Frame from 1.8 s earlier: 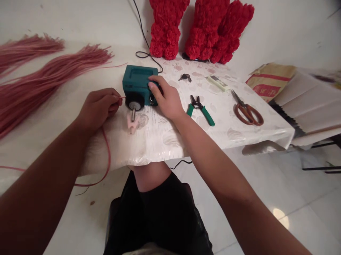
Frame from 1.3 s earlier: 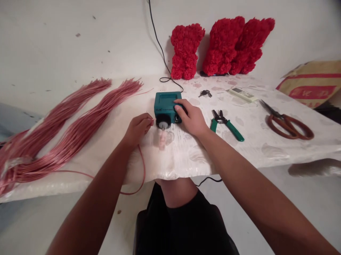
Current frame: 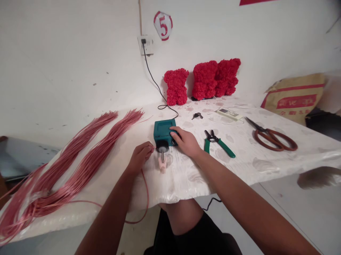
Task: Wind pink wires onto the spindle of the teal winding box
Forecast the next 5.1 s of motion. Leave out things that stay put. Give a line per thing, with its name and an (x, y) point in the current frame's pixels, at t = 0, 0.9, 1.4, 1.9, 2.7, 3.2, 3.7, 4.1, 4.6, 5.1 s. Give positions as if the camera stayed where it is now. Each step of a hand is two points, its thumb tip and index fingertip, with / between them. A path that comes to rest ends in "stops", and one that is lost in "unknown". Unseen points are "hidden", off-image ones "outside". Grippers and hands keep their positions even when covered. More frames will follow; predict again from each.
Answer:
single pink wire: (141, 220) outside hidden hidden hidden hidden hidden hidden hidden hidden
left hand: (154, 143)/(151, 153) outside/(123, 253) unknown

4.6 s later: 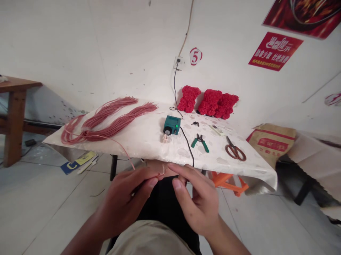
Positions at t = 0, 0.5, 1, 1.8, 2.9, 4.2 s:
left hand: (153, 177)/(162, 178) (153, 177)/(163, 176) (153, 177)/(162, 174) (155, 182)/(161, 184) (160, 182)/(162, 194) (160, 184)/(162, 197)
right hand: (176, 183)/(169, 167) (177, 187)/(168, 167) (177, 186)/(167, 170) (169, 188)/(160, 186) (169, 180)/(166, 168) (169, 185)/(160, 174)

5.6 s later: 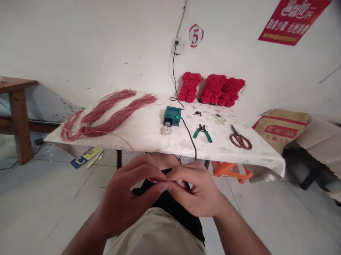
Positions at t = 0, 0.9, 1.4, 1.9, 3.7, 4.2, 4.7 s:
single pink wire: (129, 145) (116, 146) (126, 147) (138, 145) (120, 138) (116, 136) (112, 134)
left hand: (162, 177)/(164, 182) (156, 183)/(153, 185) (162, 189)/(158, 197) (169, 183)/(165, 191) (165, 165)/(165, 166) unknown
right hand: (168, 182)/(166, 188) (157, 178)/(160, 188) (167, 188)/(170, 200) (173, 187)/(175, 194) unknown

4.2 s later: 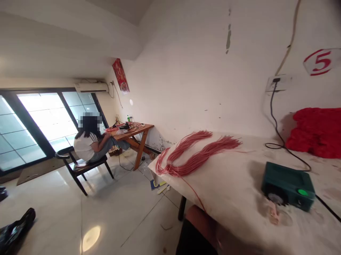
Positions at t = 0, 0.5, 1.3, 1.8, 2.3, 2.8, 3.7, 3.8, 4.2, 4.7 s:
single pink wire: (196, 189) (194, 187) (228, 200) (224, 202) (223, 200) (221, 201) (221, 202) (221, 202) (219, 200) (217, 199)

